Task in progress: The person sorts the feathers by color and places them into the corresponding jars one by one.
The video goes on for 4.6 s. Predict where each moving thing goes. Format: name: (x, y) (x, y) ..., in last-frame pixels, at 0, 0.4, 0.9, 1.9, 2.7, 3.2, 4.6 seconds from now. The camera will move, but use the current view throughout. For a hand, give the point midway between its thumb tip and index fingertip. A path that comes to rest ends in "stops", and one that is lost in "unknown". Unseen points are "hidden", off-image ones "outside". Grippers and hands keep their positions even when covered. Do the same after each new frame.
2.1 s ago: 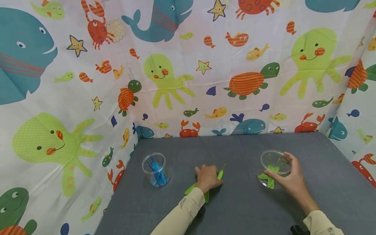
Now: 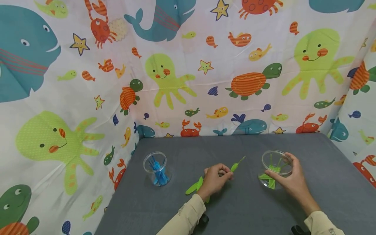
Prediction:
green feather: (234, 168) (237, 164) (239, 158) (262, 145) (273, 151) hidden hidden
left hand: (232, 173) (237, 167) (243, 165) (267, 152) (277, 152) (271, 149) (234, 154)

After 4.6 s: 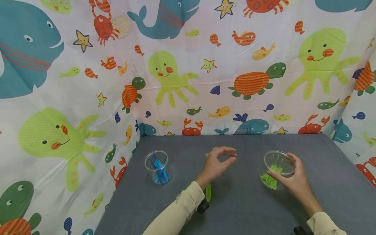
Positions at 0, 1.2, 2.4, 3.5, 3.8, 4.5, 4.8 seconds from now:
green feather: (201, 184) (201, 184) hidden (206, 174) (211, 172) (228, 161) (235, 157)
green feather: (209, 193) (209, 193) (215, 187) (220, 183) stops
green feather: (200, 195) (200, 195) (204, 188) stops
left hand: (237, 154) (208, 173) (203, 183) (209, 176) (213, 174) (232, 164) (239, 160)

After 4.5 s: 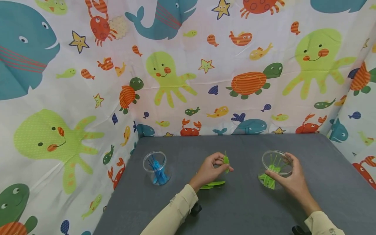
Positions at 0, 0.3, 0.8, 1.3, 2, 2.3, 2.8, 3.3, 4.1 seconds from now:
green feather: (226, 161) (233, 157) (248, 154) (259, 149) (267, 149) hidden hidden hidden hidden
left hand: (230, 164) (237, 160) (251, 157) (263, 151) (270, 152) (270, 153) (255, 153) (233, 157) (200, 175)

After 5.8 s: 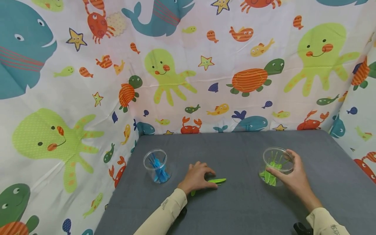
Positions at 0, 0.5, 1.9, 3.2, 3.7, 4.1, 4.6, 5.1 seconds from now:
green feather: (217, 181) (218, 181) (227, 175) (248, 151) (259, 145) (274, 148) (276, 156) (277, 160)
left hand: (218, 181) (217, 181) (226, 173) (246, 154) (258, 149) (270, 150) (275, 157) (276, 154)

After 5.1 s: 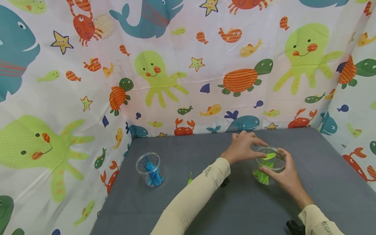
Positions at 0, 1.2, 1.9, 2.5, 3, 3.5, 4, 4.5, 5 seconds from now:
left hand: (268, 151) (261, 160) (259, 159) (261, 156) (250, 152) (229, 153) (213, 155) (200, 164) (192, 175)

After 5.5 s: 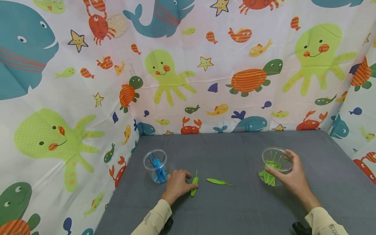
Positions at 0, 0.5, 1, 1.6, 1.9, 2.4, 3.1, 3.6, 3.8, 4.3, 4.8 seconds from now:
green feather: (194, 186) (196, 184) (201, 178) (213, 165) (221, 159) (237, 151) (253, 144) (269, 144) (275, 148) (277, 150) hidden
left hand: (197, 180) (198, 183) (201, 179) (213, 166) (221, 160) (237, 152) (254, 144) (269, 146) (273, 149) (277, 151) (264, 145)

